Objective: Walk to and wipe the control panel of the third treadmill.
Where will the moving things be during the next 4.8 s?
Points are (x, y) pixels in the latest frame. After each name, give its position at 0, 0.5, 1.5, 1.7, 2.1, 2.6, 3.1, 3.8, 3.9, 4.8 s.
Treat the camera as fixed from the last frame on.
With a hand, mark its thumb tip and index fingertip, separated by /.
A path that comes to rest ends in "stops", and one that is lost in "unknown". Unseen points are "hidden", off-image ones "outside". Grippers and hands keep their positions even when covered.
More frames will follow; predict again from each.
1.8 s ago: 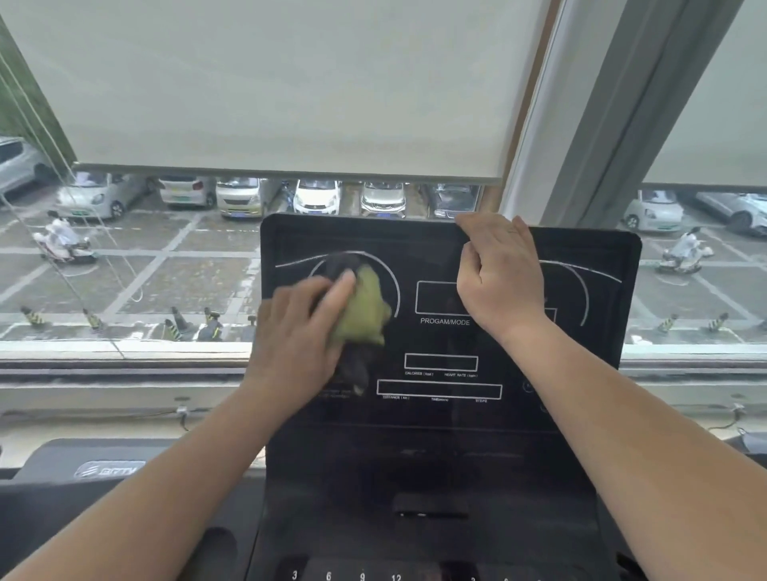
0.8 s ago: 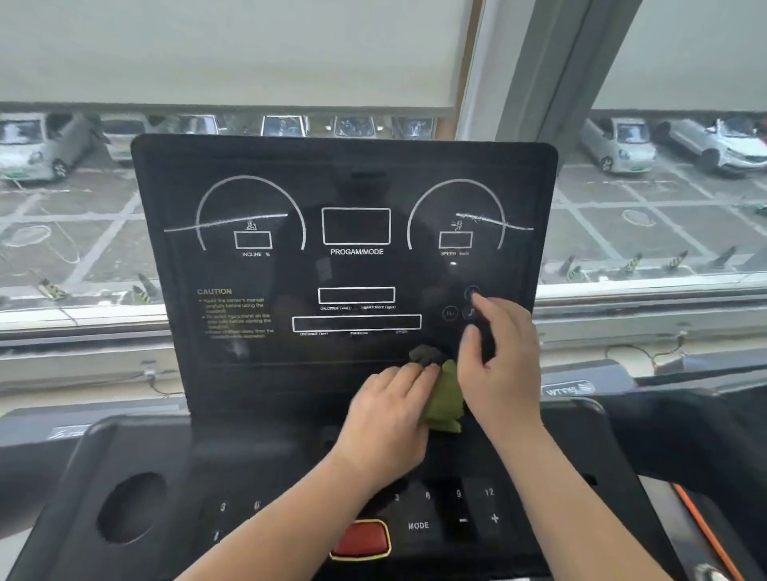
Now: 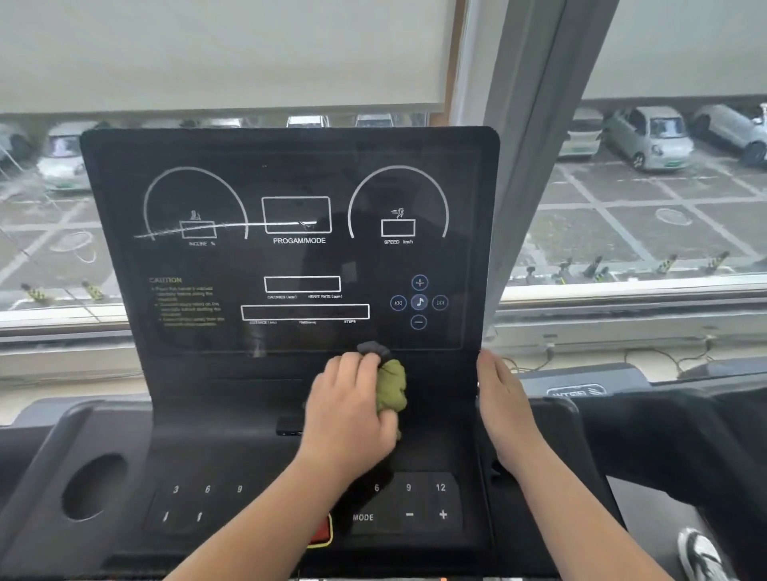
green and gray rag: (388, 381) (486, 464) (483, 149) (500, 223) (480, 412) (464, 376) (389, 379) (235, 392) (204, 401) (385, 472)
left hand: (384, 414)/(372, 371) (467, 462)/(469, 440) (458, 168)/(467, 99) (490, 251)/(488, 192) (451, 423)/(483, 389) (440, 397)/(462, 361) (367, 386)/(380, 359) (201, 378)/(224, 362) (170, 389)/(191, 370) (358, 487)/(370, 453)
right hand: (484, 349)/(457, 358) (514, 354)/(471, 356) (505, 300)/(466, 305) (527, 319)/(476, 317) (515, 365)/(505, 360) (497, 351)/(475, 359) (470, 357)/(460, 354) (379, 408)/(367, 401) (366, 414)/(355, 409) (471, 471)/(458, 454)

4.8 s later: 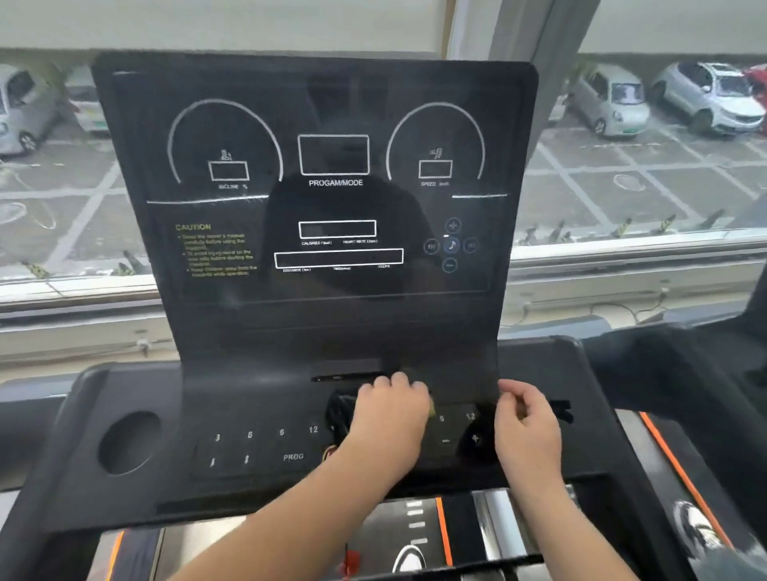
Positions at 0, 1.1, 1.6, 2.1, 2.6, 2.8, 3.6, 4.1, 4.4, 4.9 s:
green and gray rag: (424, 405) (501, 193) (298, 174) (254, 135) (218, 76) (356, 67) (494, 391) (426, 490) (313, 423) (313, 532)
left hand: (401, 420)/(408, 390) (466, 232)/(497, 193) (294, 211)/(283, 152) (234, 168)/(238, 108) (232, 111)/(189, 44) (359, 117)/(337, 35) (458, 403)/(492, 371) (428, 483)/(446, 455) (304, 403)/(318, 395) (291, 437)/(327, 462)
right hand: (505, 397)/(493, 383) (531, 225)/(528, 210) (381, 267)/(363, 262) (365, 146)/(345, 124) (457, 88)/(458, 71) (535, 88)/(541, 77) (572, 261)/(549, 247) (497, 343)/(477, 336) (351, 398)/(328, 429) (310, 468)/(308, 515)

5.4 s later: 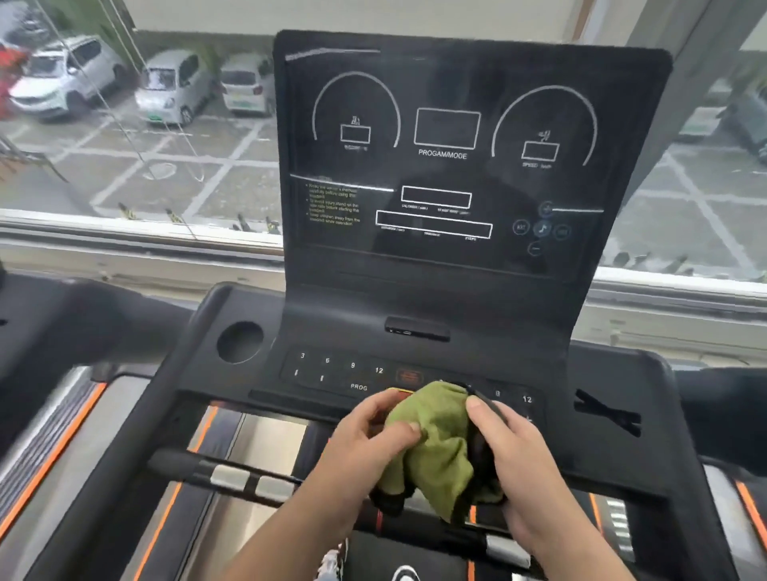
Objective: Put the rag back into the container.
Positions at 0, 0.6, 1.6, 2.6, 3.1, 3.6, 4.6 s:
green and gray rag: (439, 449) outside hidden hidden hidden hidden hidden
left hand: (421, 427)/(420, 399) outside unknown
right hand: (467, 404)/(446, 411) outside unknown

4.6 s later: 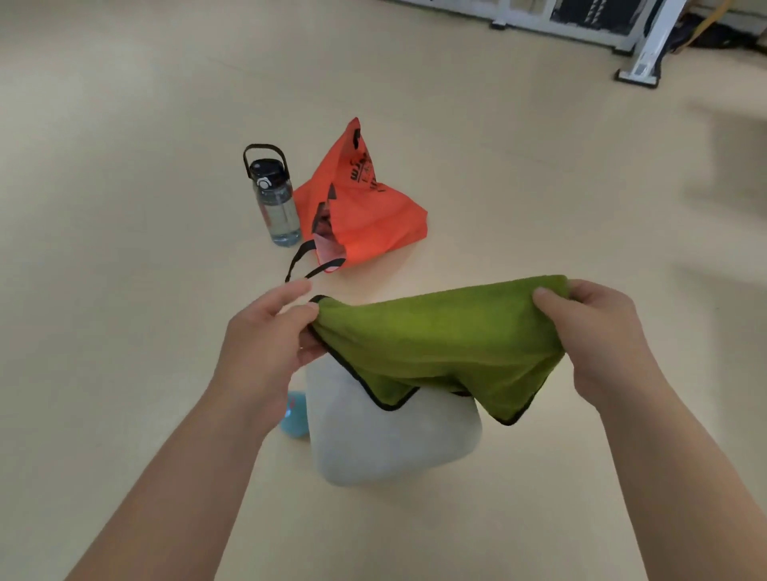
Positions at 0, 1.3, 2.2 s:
green and gray rag: (443, 341) (402, 443) (395, 438)
left hand: (312, 309)/(319, 286) (282, 432)/(291, 435) (336, 434)/(318, 429)
right hand: (535, 295)/(531, 294) (501, 420)/(499, 425) (455, 434)/(479, 439)

